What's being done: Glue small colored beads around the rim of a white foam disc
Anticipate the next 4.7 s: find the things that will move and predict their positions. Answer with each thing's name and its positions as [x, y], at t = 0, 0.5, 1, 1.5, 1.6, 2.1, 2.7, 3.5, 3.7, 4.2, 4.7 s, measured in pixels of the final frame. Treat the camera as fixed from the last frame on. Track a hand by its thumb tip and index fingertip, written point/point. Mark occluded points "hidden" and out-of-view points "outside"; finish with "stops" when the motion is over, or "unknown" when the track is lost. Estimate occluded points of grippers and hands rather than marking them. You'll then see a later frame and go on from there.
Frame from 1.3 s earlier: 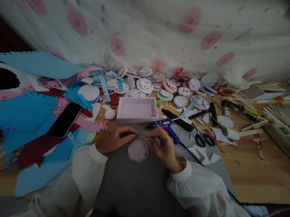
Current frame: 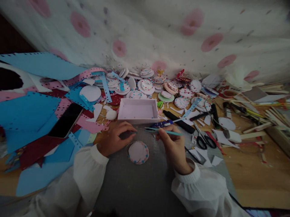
teal tweezers: [164, 131] [155, 136] [154, 137] [153, 139] [154, 139] [163, 137] [158, 141] [134, 134] [130, 142] [118, 145] [121, 146]
left hand: [135, 134]/[137, 132] [134, 135]/[135, 136] [133, 132]/[133, 134] [135, 134]/[135, 135] [134, 133]/[135, 134] [132, 130]/[135, 131] [135, 134]/[137, 136] [133, 132]/[135, 138] [129, 130]/[132, 135] [130, 128]/[124, 139] [133, 133]/[126, 142]
right hand: [159, 129]/[161, 136] [149, 136]/[151, 137] [150, 135]/[153, 140] [147, 139]/[149, 139] [148, 139]/[149, 138] [155, 137]/[157, 135] [151, 141]/[152, 140] [139, 145]/[130, 143] [156, 139]/[149, 134] [166, 137]/[174, 134] [161, 133]/[170, 127]

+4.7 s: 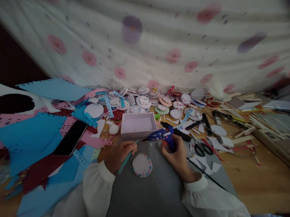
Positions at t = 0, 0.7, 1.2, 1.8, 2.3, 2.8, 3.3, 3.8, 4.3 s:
teal tweezers: [127, 159] [128, 161] [128, 161] [128, 159] [129, 155] [146, 151] [164, 147] [159, 152] [156, 154]
blue hot glue gun: [164, 135] [163, 136] [163, 136] [172, 138] [169, 141] stops
left hand: [137, 145]/[131, 154] [139, 147]/[134, 157] [139, 147]/[133, 157] [137, 144]/[133, 155] [133, 145]/[134, 149] [131, 139]/[137, 146] [135, 159]/[142, 158] [137, 167]/[146, 166] [138, 169]/[146, 170]
right hand: [162, 143]/[169, 136] [163, 144]/[169, 138] [163, 144]/[169, 137] [169, 146]/[176, 141] [143, 157]/[139, 151] [133, 148]/[132, 148] [160, 146]/[160, 147] [155, 153]/[155, 155] [153, 156]/[151, 156]

